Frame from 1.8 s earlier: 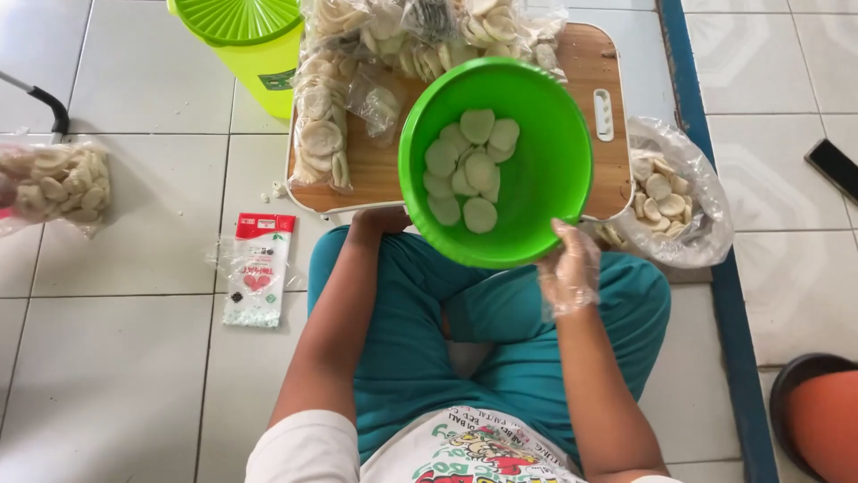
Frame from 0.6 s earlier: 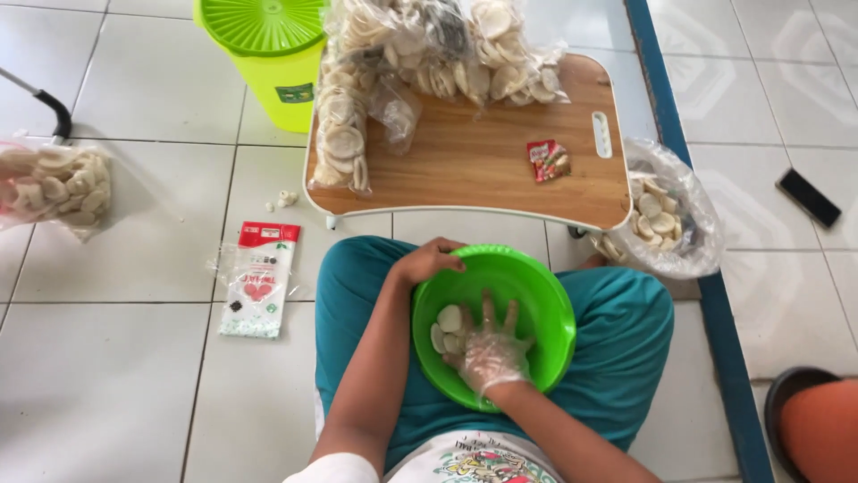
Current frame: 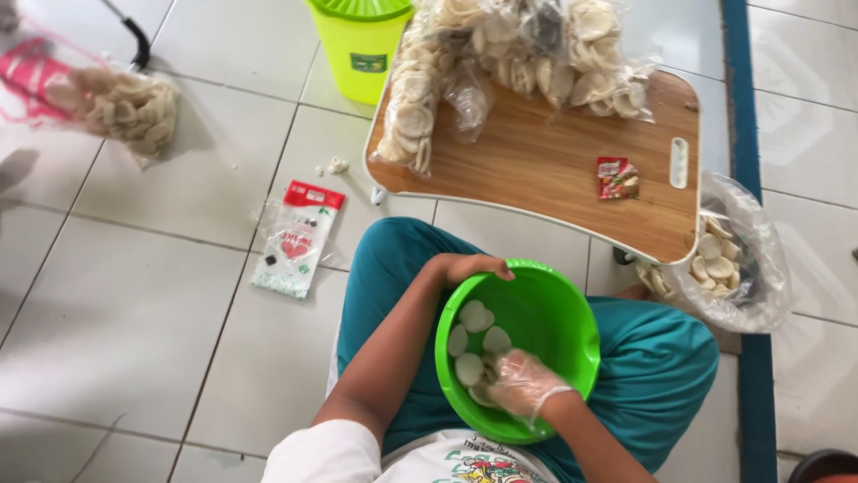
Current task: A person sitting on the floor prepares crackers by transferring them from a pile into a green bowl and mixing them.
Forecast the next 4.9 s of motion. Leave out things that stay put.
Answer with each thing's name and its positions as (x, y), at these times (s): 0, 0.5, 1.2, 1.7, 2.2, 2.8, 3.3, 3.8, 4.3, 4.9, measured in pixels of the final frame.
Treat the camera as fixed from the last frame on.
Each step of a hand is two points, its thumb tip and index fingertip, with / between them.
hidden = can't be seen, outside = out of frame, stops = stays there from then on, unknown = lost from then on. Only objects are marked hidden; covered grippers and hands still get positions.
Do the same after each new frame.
green plastic bowl: (517, 350) (513, 355) (513, 354) (515, 354) (517, 353) (518, 325) stops
handful of round white crackers: (477, 353) (485, 354) (476, 356) (504, 351) (487, 353) (484, 315) (500, 336) (502, 328) (498, 319) (485, 336)
left hand: (511, 273)/(514, 293) (512, 276)/(516, 297) (516, 277)/(520, 299) (512, 277)/(517, 294) (512, 277)/(514, 296) (507, 252)/(513, 270) stops
right hand: (481, 384)/(491, 385) (486, 378)/(496, 384) (455, 383)/(457, 360) (499, 349)/(514, 344) (473, 327)/(485, 323) (458, 335)/(474, 325) (495, 350)/(509, 316) (507, 308)/(505, 278) (485, 329)/(472, 288) (485, 353)/(483, 312)

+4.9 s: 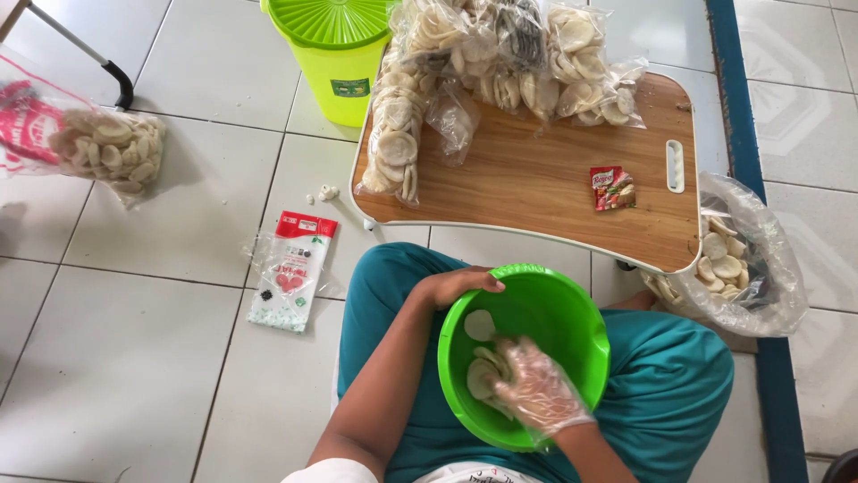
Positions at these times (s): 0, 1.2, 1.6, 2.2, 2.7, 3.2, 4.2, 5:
handful of round white crackers: (489, 368) (504, 359) (486, 353) (493, 365) (483, 352) (512, 382) (519, 361) (505, 355)
left hand: (501, 285)/(511, 296) (504, 293)/(513, 300) (504, 291)/(514, 301) (502, 289)/(513, 304) (506, 291)/(514, 302) (505, 291)/(514, 305) (515, 299)/(521, 302) (516, 300)/(522, 305)
right hand: (491, 386)/(486, 342) (522, 340)/(511, 313) (478, 381)/(482, 325) (521, 382)/(501, 338) (469, 377)/(468, 323) (507, 377)/(505, 338) (498, 355)/(494, 333) (509, 343)/(512, 323)

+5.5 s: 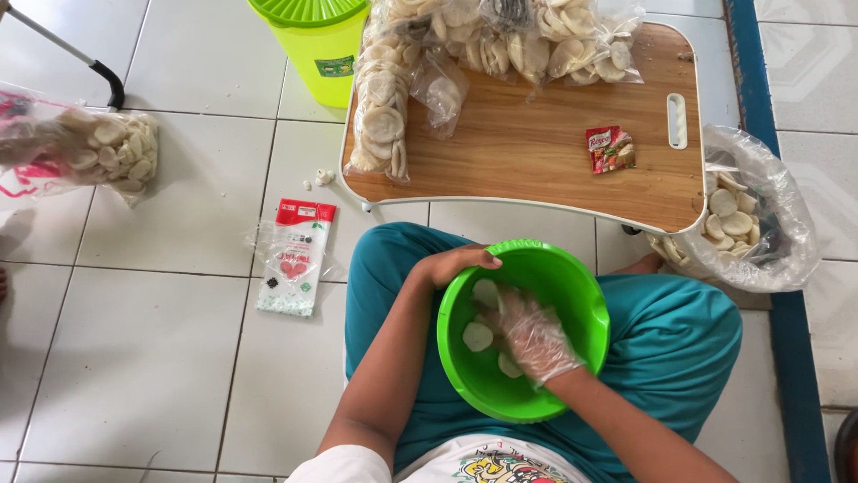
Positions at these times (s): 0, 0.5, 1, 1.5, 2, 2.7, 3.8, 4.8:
handful of round white crackers: (491, 330) (495, 330) (504, 344) (502, 338) (491, 318) (492, 338) (530, 340) (511, 319)
right hand: (475, 342)/(484, 306) (490, 350)/(488, 304) (505, 328)/(511, 306) (520, 337)/(516, 305) (473, 360)/(471, 300) (506, 381)/(495, 311) (537, 312)/(524, 291) (491, 358)/(480, 302)

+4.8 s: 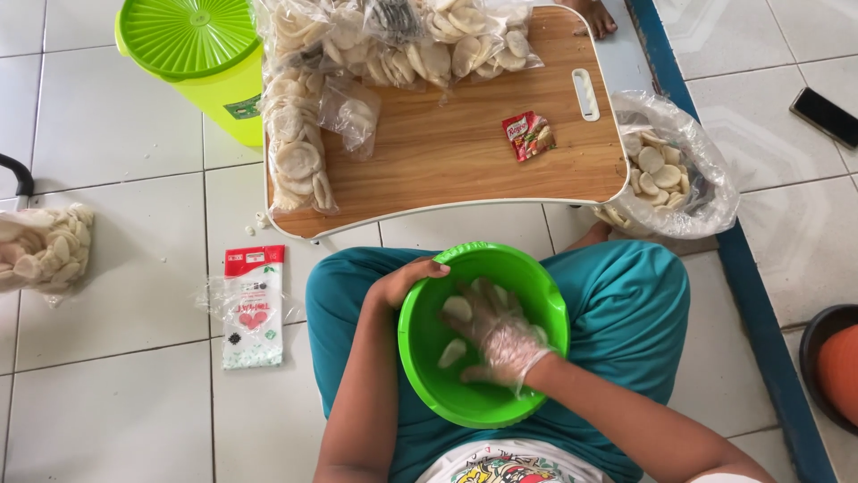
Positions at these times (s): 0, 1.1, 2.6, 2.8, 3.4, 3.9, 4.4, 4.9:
handful of round white crackers: (472, 325) (475, 331) (457, 346) (471, 333) (456, 352) (457, 349) (466, 324) (465, 326)
right hand: (460, 368)/(438, 315) (482, 322)/(485, 305) (462, 374)/(467, 320) (476, 335)/(483, 312) (458, 350)/(457, 319) (457, 366)/(444, 325) (466, 362)/(450, 296) (462, 352)/(454, 292)

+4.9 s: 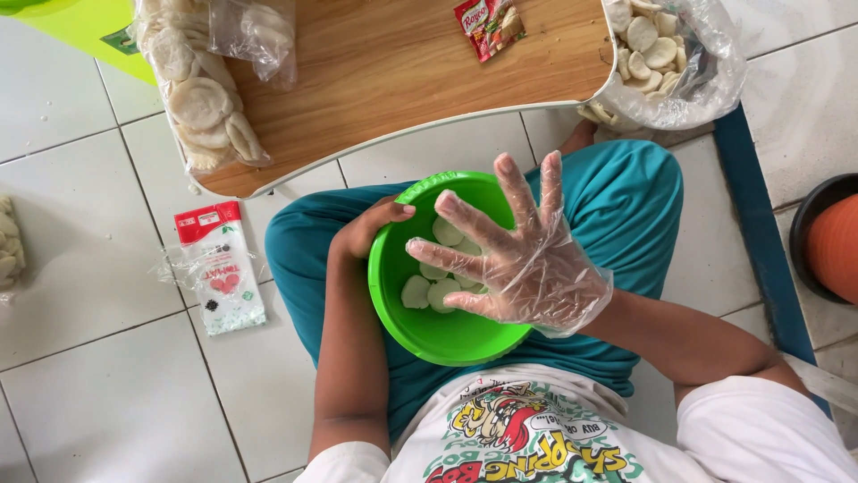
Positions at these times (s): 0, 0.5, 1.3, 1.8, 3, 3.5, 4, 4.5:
handful of round white crackers: (441, 272) (449, 269) (447, 274) (448, 261) (456, 285) (435, 275) (465, 276) (454, 293)
left hand: (413, 210)/(438, 220) (415, 209)/(443, 216) (427, 220)/(449, 207) (426, 220)/(443, 213) (417, 218)/(440, 212) stops
right hand: (438, 307)/(414, 251) (446, 306)/(426, 245) (444, 309)/(435, 265) (436, 298)/(421, 245) (460, 329)/(442, 278) (419, 298)/(411, 261) (464, 260)/(465, 226) (457, 294)/(458, 273)

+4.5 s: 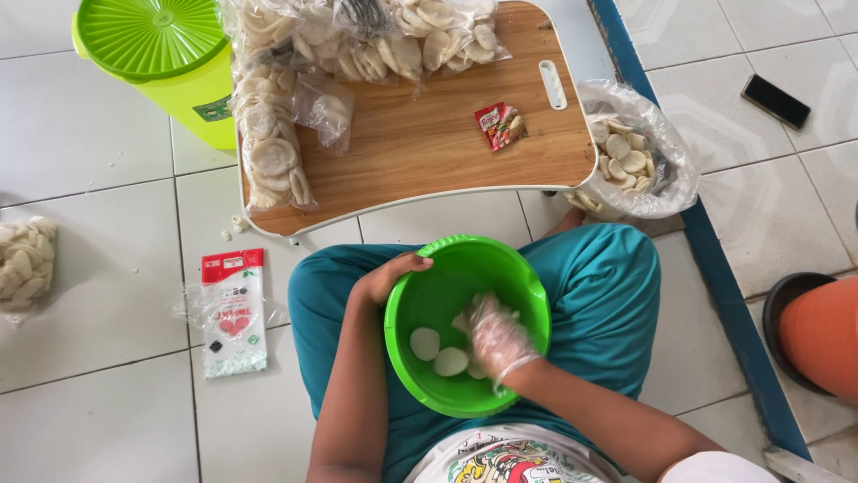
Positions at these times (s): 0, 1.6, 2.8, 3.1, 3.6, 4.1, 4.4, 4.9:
handful of round white crackers: (454, 347) (426, 310) (458, 303) (446, 285) (449, 325) (434, 316) (452, 310) (451, 335)
right hand: (457, 348)/(459, 329) (462, 313)/(459, 284) (475, 338)/(481, 325) (428, 339)/(437, 318) (444, 329)/(432, 301) (447, 341)/(432, 310) (441, 379)/(451, 328) (445, 373)/(454, 314)

